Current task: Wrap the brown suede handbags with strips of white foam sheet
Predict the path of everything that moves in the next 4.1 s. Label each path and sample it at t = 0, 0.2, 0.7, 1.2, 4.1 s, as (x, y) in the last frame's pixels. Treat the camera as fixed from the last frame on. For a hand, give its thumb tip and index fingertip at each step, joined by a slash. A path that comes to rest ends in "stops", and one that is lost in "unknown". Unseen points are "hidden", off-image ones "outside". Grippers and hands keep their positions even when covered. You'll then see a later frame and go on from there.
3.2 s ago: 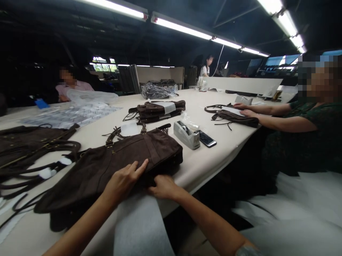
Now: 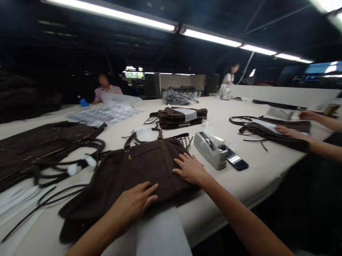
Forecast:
brown suede handbag: (136, 178) (146, 175) (143, 177) (138, 180) (138, 180)
white foam sheet strip: (160, 231) (160, 231) (160, 231) (160, 231) (147, 150)
left hand: (151, 195)/(156, 186) (130, 180)/(132, 177) (102, 194)/(88, 187) (127, 161)/(128, 153) (145, 162)/(150, 155)

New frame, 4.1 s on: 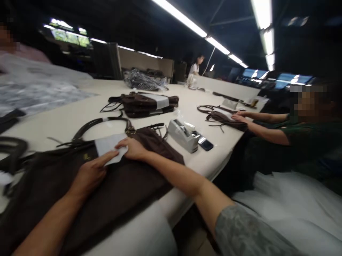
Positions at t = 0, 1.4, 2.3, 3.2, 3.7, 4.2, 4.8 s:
white foam sheet strip: (112, 148) (103, 155) (87, 135) (101, 140) (112, 152) (111, 182) (111, 177)
left hand: (109, 162)/(116, 153) (97, 163)/(103, 152) (74, 147)/(78, 143) (87, 152)/(95, 150) (108, 160)/(114, 157) (103, 172)/(112, 166) (107, 172)/(106, 177)
right hand: (121, 156)/(113, 150) (175, 197)/(160, 198) (106, 140)/(110, 141) (134, 129)/(133, 124) (172, 232)/(142, 241) (120, 165)/(128, 168) (113, 154)/(121, 154)

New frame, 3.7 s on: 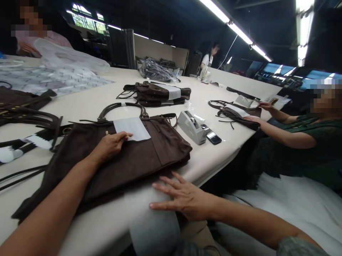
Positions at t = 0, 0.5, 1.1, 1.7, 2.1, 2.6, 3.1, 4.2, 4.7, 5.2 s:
white foam sheet strip: (131, 131) (132, 153) (132, 151) (134, 154) (131, 153) (129, 152) (137, 156) (134, 154) stops
left hand: (127, 139)/(131, 138) (123, 148)/(129, 145) (126, 149)/(125, 153) (124, 143)/(120, 146) (122, 144)/(120, 146) (124, 141)/(122, 143) (130, 156)/(120, 165) (128, 138)/(123, 142) (128, 141)/(123, 143) (131, 144)/(124, 141)
right hand: (178, 206)/(153, 207) (138, 143)/(144, 147) (130, 135)/(136, 137) (131, 133)/(138, 133) (141, 130)/(142, 131) (141, 129)/(144, 132) (144, 110)/(151, 116) (142, 139)/(146, 142) (141, 142)/(146, 142) (141, 144)/(145, 144)

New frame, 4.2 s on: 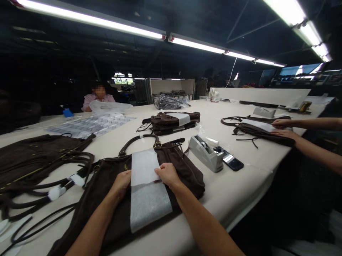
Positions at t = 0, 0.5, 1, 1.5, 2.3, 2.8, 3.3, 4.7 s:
left hand: (143, 171)/(139, 175) (142, 173)/(138, 175) (145, 177)/(139, 173) (129, 165)/(128, 160) (156, 182)/(148, 166) (155, 179)/(150, 166) (152, 178)/(152, 166) unknown
right hand: (155, 170)/(159, 173) (155, 174)/(159, 174) (154, 175)/(158, 175) (154, 176)/(159, 176) (157, 167)/(151, 166) (155, 160)/(152, 153) (157, 169)/(161, 166) (157, 176)/(157, 170)

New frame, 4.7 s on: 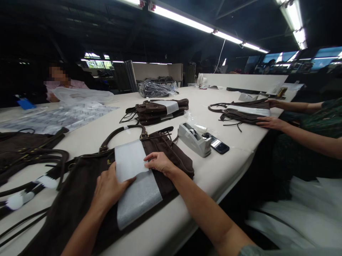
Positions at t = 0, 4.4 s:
right hand: (145, 168)/(145, 162) (200, 153)/(199, 156)

